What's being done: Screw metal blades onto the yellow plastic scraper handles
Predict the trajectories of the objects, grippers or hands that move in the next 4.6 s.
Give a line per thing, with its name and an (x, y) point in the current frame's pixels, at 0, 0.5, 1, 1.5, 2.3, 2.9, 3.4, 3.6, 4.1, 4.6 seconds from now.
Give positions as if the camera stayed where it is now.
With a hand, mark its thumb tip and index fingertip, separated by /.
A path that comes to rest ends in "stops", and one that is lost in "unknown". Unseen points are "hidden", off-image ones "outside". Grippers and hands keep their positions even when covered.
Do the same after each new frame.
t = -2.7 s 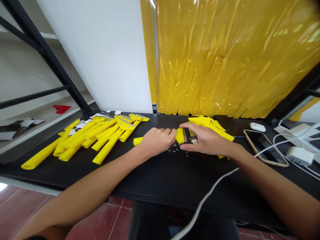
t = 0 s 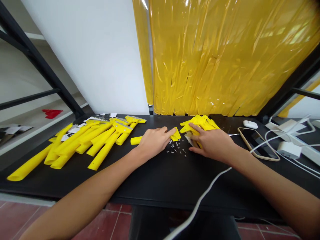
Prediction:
yellow plastic scraper handle: (154, 138) (154, 139) (156, 132) (160, 140) (179, 139) (179, 139) (179, 139) (179, 139) (176, 133) (177, 130)
small dark-handled screwdriver: (231, 135) (231, 135) hidden hidden hidden hidden hidden hidden (228, 118) (220, 122)
yellow plastic clamp plate: (178, 133) (178, 133) (178, 133) (178, 133) (159, 124) (160, 125) (178, 133) (179, 132) (217, 121) (214, 122)
left hand: (168, 138)/(174, 131) (168, 138)/(174, 131) (170, 126)/(167, 131) (162, 120)/(164, 120) (170, 127)/(165, 127) (168, 127)/(163, 123) (180, 133)/(171, 128) (180, 135)/(176, 129) (179, 151)/(191, 149) (179, 145)/(186, 144)
right hand: (190, 147)/(191, 137) (189, 136)/(192, 131) (190, 129)/(190, 124) (156, 147)/(162, 149) (204, 132)/(211, 131) (205, 130)/(211, 126) (179, 141)/(180, 135) (183, 137)/(182, 135) (220, 119)/(223, 121) (214, 122)/(218, 126)

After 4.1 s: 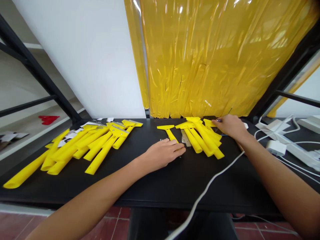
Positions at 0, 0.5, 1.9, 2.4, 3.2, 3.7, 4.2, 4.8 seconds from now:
yellow plastic scraper handle: (171, 135) (171, 132) (178, 139) stops
yellow plastic scraper handle: (102, 153) (102, 153) (102, 153) (102, 153) (130, 135) (152, 154) (151, 158) (150, 155)
small dark-handled screwdriver: (220, 120) (213, 124) (212, 124) (211, 123) (209, 119) (188, 130) (182, 133) (166, 123)
metal scraper blade: (118, 127) (118, 127) (118, 127) (118, 127) (145, 111) (166, 129) stops
left hand: (174, 153)/(185, 150) (173, 147)/(180, 145) (181, 149)/(182, 147) (168, 140)/(164, 134) (141, 121)/(142, 127) (172, 136)/(166, 148) (171, 138)/(169, 149) (169, 135)/(171, 143)
right hand: (213, 120)/(216, 123) (207, 123)/(212, 127) (204, 124)/(202, 124) (203, 123)/(202, 119) (202, 121)/(197, 116) (187, 133)/(183, 129) (183, 134)/(181, 126) (168, 114)/(168, 119)

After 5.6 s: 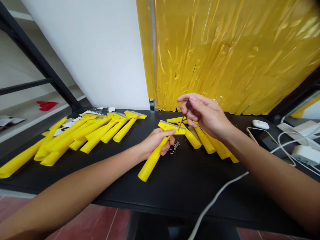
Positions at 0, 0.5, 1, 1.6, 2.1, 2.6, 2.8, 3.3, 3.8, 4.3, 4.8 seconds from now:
metal scraper blade: (172, 125) (171, 124) (172, 124) (172, 124) (173, 127) (179, 129) (179, 129) (179, 129) (180, 132) (184, 134) (186, 138)
left hand: (177, 130)/(172, 143) (177, 130)/(171, 143) (177, 130)/(170, 143) (177, 130)/(171, 143) (174, 136)/(177, 137) (178, 138)/(180, 139) (178, 137)/(180, 138) (178, 137)/(179, 138) (180, 140)/(181, 141) (181, 141)/(181, 143) (183, 145)/(181, 146)
right hand: (189, 98)/(181, 104) (185, 101)/(181, 106) (185, 100)/(177, 106) (185, 100)/(182, 106) (181, 103)/(177, 109) (184, 101)/(179, 110) (182, 103)/(178, 111) (181, 105)/(175, 111) (178, 110)/(182, 106) (182, 109)/(180, 110) (183, 109)/(178, 117)

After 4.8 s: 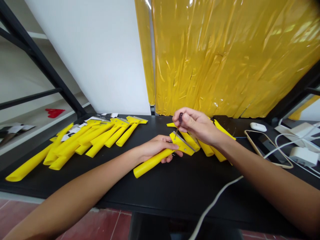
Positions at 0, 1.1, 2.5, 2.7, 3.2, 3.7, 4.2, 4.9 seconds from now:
yellow plastic scraper handle: (160, 157) (160, 157) (163, 160) (163, 159) (165, 160) (164, 160) (164, 160) (157, 140)
small dark-handled screwdriver: (179, 123) (179, 122) (175, 123) (175, 118) (173, 121) (173, 120) (172, 119) hidden
metal scraper blade: (185, 141) (184, 143) (178, 134) (177, 134) (177, 133) (175, 132) (176, 133) (177, 134)
left hand: (182, 148)/(181, 149) (181, 147)/(180, 142) (177, 141)/(176, 135) (177, 141)/(175, 136) (176, 139)/(176, 135) (176, 139)/(176, 134) (177, 139)/(176, 135) (173, 141)/(177, 135)
right hand: (180, 116)/(176, 122) (182, 111)/(176, 115) (177, 116)/(177, 114) (176, 114)/(173, 111) (173, 107)/(169, 110) (173, 108)/(174, 112) (172, 108)/(170, 112) (181, 114)/(177, 112)

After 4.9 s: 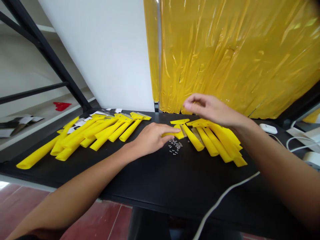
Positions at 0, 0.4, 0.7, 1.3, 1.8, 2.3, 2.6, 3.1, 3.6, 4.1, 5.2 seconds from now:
yellow plastic scraper handle: (160, 136) (158, 139) (157, 138) (157, 136) (158, 136) (156, 136) (158, 133) (183, 140) (208, 126) (210, 129) (211, 131)
metal scraper blade: (182, 131) (183, 133) (183, 132) (183, 129) (196, 130) (199, 136) (199, 136) (199, 136) (199, 136) hidden hidden
yellow plastic clamp plate: hidden hidden (179, 130) (181, 129) (181, 129) (186, 126) (227, 112) (225, 123) hidden hidden hidden
left hand: (176, 138)/(181, 132) (173, 139)/(181, 137) (171, 138)/(178, 131) (169, 134)/(177, 126) (169, 135)/(178, 126) (168, 135)/(176, 122) (169, 132)/(171, 126) (185, 120)/(183, 125) (196, 110)/(194, 112) (204, 147)/(202, 136) (187, 151)/(193, 144)
right hand: (187, 110)/(183, 109) (181, 149)/(172, 121) (182, 148)/(172, 119) (186, 144)/(175, 115) (193, 142)/(182, 117) (187, 138)/(178, 113) (223, 119)/(219, 103) (225, 121)/(220, 113) unknown

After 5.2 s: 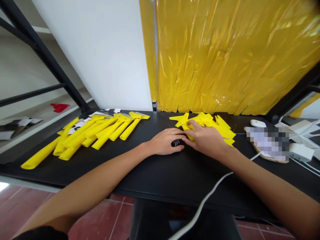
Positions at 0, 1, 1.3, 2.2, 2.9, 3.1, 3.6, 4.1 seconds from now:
yellow plastic scraper handle: (130, 129) (130, 129) (130, 129) (133, 125) (144, 144) stops
small dark-handled screwdriver: hidden (206, 126) (202, 126) (188, 122) (182, 117) (172, 110) (170, 115) (168, 118)
left hand: (184, 146)/(189, 140) (178, 143)/(178, 143) (177, 143)/(175, 143) (147, 120)/(146, 116) (164, 128)/(165, 131) stops
right hand: (185, 137)/(185, 133) (196, 135)/(191, 123) (198, 133)/(194, 122) (182, 126)/(178, 120) (186, 112)/(182, 112) (175, 103)/(173, 105) (172, 107)/(170, 110) (168, 118)/(164, 118)

